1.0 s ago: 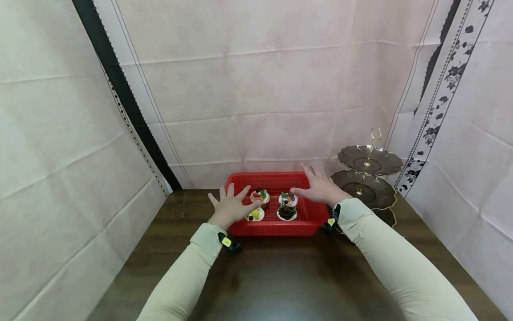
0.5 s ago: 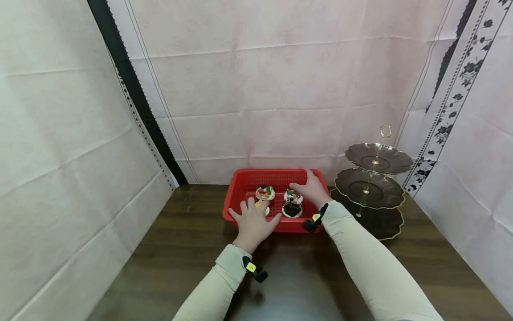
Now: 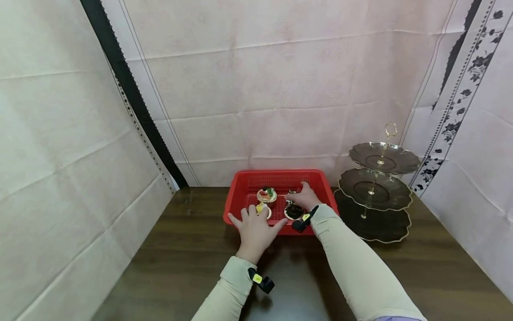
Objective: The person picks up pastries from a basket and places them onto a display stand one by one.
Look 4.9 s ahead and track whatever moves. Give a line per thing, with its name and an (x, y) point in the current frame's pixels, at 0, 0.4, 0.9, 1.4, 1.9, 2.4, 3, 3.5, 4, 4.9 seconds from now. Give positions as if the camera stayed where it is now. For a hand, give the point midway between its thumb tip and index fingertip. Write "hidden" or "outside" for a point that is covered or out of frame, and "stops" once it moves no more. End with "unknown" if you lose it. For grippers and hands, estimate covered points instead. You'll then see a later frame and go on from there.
pink-frosted cupcake with red heart: (292, 196) (294, 195) (290, 199) (289, 198) (288, 199) (288, 199) (292, 193) (297, 188) (306, 185) (336, 166)
right hand: (292, 190) (292, 194) (292, 199) (289, 201) (288, 204) (288, 205) (291, 196) (297, 188) (306, 182) (339, 159)

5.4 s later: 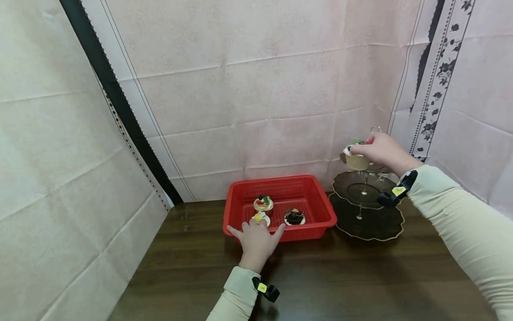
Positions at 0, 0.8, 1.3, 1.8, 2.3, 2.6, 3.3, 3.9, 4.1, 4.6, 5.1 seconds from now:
pink-frosted cupcake with red heart: (357, 155) (375, 157) stops
right hand: (356, 152) (371, 155) (372, 157) (370, 156) (367, 134) (357, 136) (313, 162) (298, 189) (294, 196) (287, 211) (286, 216)

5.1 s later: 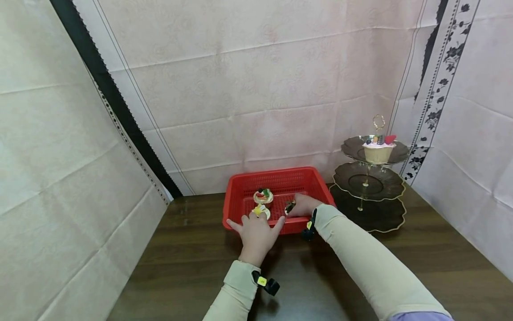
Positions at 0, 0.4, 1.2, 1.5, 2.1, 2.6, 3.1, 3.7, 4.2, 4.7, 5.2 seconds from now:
round pink cake with chocolate topping: (294, 210) (297, 206) (316, 191) (331, 190) (363, 188) (380, 183) (384, 181) stops
right hand: (286, 210) (290, 208) (312, 189) (327, 185) (360, 182) (376, 175) (379, 176) (377, 180) (375, 175) (378, 165) (377, 168)

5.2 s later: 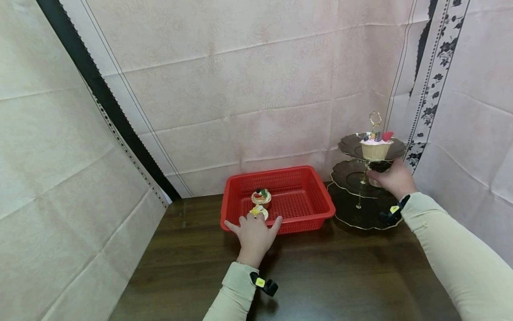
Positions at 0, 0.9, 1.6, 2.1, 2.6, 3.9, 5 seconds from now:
left hand: (269, 219) (269, 219) (270, 219) (266, 221) (258, 221) (253, 224) (256, 225)
right hand: (373, 166) (374, 162) (369, 172) (322, 184) (277, 194) (256, 212) (257, 213)

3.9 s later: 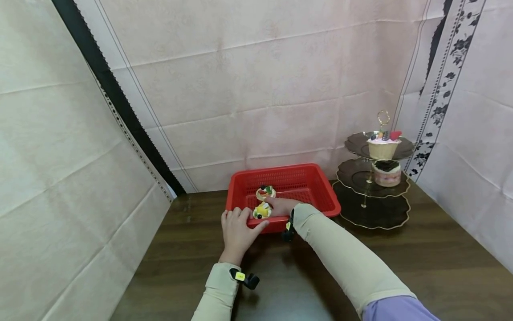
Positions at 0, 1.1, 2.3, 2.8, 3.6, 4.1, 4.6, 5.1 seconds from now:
round pink cake with yellow fruit topping: (262, 212) (263, 212) (279, 199) (292, 190) (331, 179) (354, 176) (366, 176) (372, 178)
right hand: (261, 209) (262, 210) (276, 201) (289, 187) (330, 175) (352, 171) (364, 171) (369, 174)

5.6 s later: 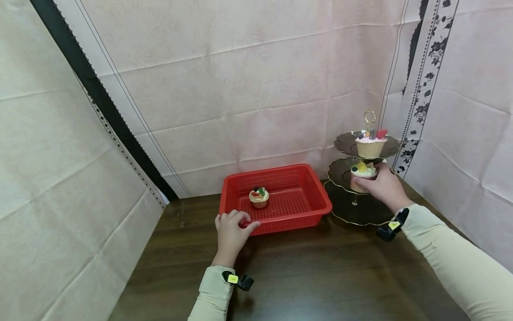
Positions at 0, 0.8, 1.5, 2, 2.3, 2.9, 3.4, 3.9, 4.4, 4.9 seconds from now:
right hand: (361, 171) (360, 171) (362, 176) (328, 185) (304, 186) (275, 189) (268, 193) (263, 194) (259, 199) (260, 205)

